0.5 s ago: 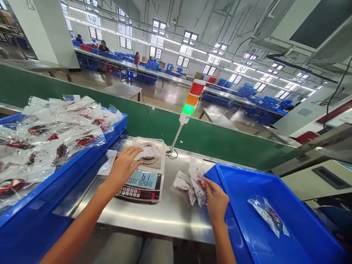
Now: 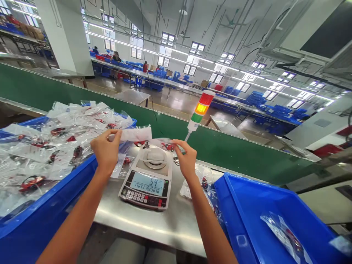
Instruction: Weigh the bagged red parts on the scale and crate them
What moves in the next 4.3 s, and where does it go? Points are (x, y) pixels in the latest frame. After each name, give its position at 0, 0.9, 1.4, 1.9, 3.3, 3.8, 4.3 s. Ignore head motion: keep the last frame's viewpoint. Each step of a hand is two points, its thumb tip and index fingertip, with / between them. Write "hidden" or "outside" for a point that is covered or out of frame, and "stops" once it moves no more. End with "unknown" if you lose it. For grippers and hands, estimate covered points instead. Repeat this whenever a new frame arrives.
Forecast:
clear bag of red parts: (163, 144) (155, 159) (154, 152) hidden hidden hidden hidden
clear bag of red parts: (188, 191) (195, 184) (199, 168) (156, 157) hidden hidden hidden
clear bag of red parts: hidden hidden hidden hidden (203, 180) (203, 180) (205, 193)
left hand: (119, 130)/(120, 134) (143, 159)/(145, 160) (147, 147)/(148, 148) (45, 129)/(45, 123) unknown
right hand: (175, 146)/(170, 146) (199, 193)/(195, 186) (200, 171)/(198, 167) (179, 166)/(176, 160) (170, 159)/(165, 153) (203, 189)/(205, 186) (207, 199)/(205, 197)

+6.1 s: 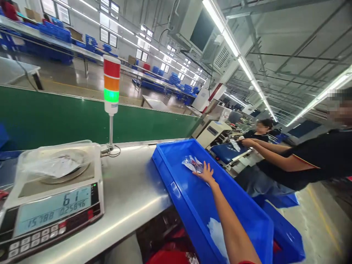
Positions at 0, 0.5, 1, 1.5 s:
bunch of bagged red parts: (193, 165) (190, 166) (147, 153) (136, 174)
right hand: (192, 171)/(204, 161) (194, 169)/(194, 163) (156, 156)/(149, 147) (141, 178)/(137, 167)

